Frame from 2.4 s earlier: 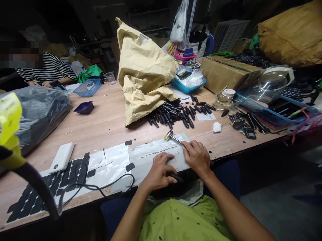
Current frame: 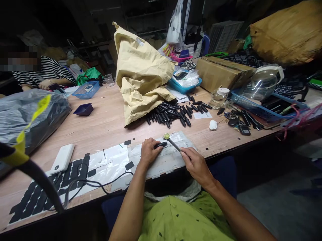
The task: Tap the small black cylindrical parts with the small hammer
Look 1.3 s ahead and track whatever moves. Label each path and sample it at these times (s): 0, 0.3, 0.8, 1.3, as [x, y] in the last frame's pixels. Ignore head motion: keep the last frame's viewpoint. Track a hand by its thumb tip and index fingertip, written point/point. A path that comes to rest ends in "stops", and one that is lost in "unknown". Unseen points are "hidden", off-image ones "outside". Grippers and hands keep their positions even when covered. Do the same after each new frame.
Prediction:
small hammer with yellow tip: [176, 147] [174, 148] [177, 140] [176, 138]
right hand: [182, 152]/[176, 151] [180, 154]/[174, 152] [183, 144]/[180, 143] [182, 140]/[179, 139]

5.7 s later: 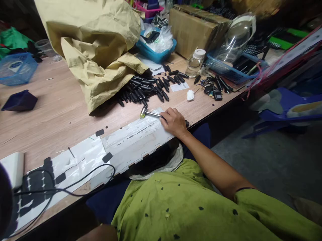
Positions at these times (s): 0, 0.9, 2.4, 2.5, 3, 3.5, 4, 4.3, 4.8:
small hammer with yellow tip: [155, 116] [158, 116] [160, 124] [160, 126] [158, 130] [158, 128] [163, 117] [160, 116] [159, 118]
right hand: [161, 118]/[160, 116] [163, 118]/[161, 116] [165, 128]/[159, 123] [166, 130]/[158, 125] [164, 134]/[155, 128] [164, 134]/[156, 127] [170, 121]/[164, 118] [166, 120]/[161, 116] [165, 121]/[160, 117]

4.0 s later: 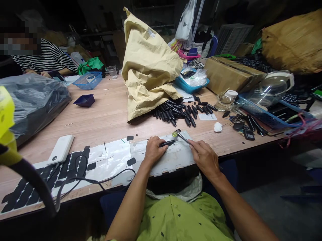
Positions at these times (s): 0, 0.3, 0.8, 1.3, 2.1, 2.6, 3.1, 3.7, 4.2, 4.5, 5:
small hammer with yellow tip: [185, 139] [181, 138] [180, 139] [178, 139] [180, 139] [180, 138] [181, 138] [181, 138] [181, 138] [183, 141] [178, 150]
left hand: [165, 145]/[167, 143] [165, 147]/[166, 143] [170, 191]/[175, 179] [165, 115]/[160, 116] [160, 145]/[161, 143] [160, 145]/[161, 145] [161, 145]/[162, 144] [161, 146]/[163, 145] stops
right hand: [191, 145]/[186, 141] [187, 143]/[183, 138] [186, 144]/[182, 138] [184, 144]/[181, 139] [186, 143]/[183, 140] [186, 143]/[183, 140] [186, 143]/[184, 140] [187, 143]/[184, 140] [186, 143]/[184, 140] [187, 145]/[184, 145] [185, 157]/[177, 149]

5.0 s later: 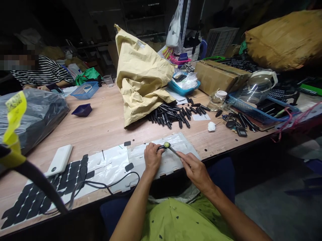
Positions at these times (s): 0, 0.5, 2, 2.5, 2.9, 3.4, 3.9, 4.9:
small hammer with yellow tip: [176, 153] [173, 152] [177, 144] stops
left hand: [160, 149]/[163, 146] [161, 149]/[164, 148] [167, 162]/[165, 150] [164, 161]/[165, 164] [180, 186]/[177, 172] [148, 135]/[137, 130] [163, 161]/[165, 166] [165, 159]/[165, 165]
right hand: [182, 158]/[175, 151] [179, 157]/[172, 151] [183, 149]/[179, 145] stops

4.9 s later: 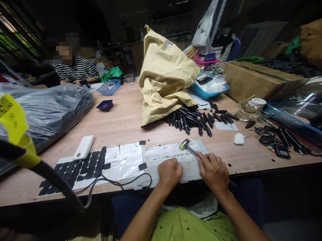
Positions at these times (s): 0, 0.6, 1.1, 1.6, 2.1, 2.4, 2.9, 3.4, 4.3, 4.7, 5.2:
black cylindrical part: hidden hidden [164, 128] [171, 146] [174, 147] [174, 147] [175, 147] [177, 152] hidden hidden hidden
left hand: [177, 164]/[177, 170] [165, 119]/[166, 121] [164, 132]/[165, 133] [171, 148]/[170, 145] [174, 149]/[176, 146] [175, 148]/[176, 146] [176, 149]/[177, 146] [177, 154]/[178, 152] [185, 196]/[186, 190] [181, 135]/[179, 131] [175, 117]/[173, 117]
right hand: [200, 158]/[196, 152] [199, 159]/[194, 153] [199, 157]/[194, 152] [197, 155]/[193, 150] [198, 159]/[191, 152] [197, 160]/[189, 152] [197, 159]/[189, 152] [204, 153]/[199, 149] [204, 154]/[200, 149] [204, 155]/[200, 150] [204, 157]/[199, 151]

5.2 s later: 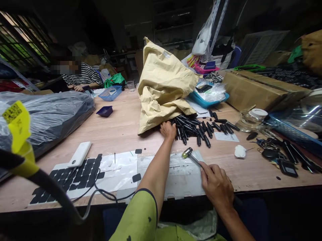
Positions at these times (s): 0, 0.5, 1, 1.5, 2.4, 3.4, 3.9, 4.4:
small hammer with yellow tip: [196, 161] [194, 160] [194, 158] [187, 162] [190, 155] stops
black cylindrical part: hidden [171, 148] [169, 158] [170, 157] [171, 159] hidden hidden hidden
left hand: [174, 124]/[172, 124] [169, 147]/[171, 147] [167, 160]/[169, 156] [169, 160]/[171, 156] [171, 162]/[173, 158] [181, 223]/[183, 206] [185, 214]/[184, 198] [169, 140]/[166, 136]
right hand: [203, 169]/[198, 162] [201, 166]/[197, 161] [201, 163]/[196, 158] [192, 169]/[185, 163] [196, 158]/[191, 155] stops

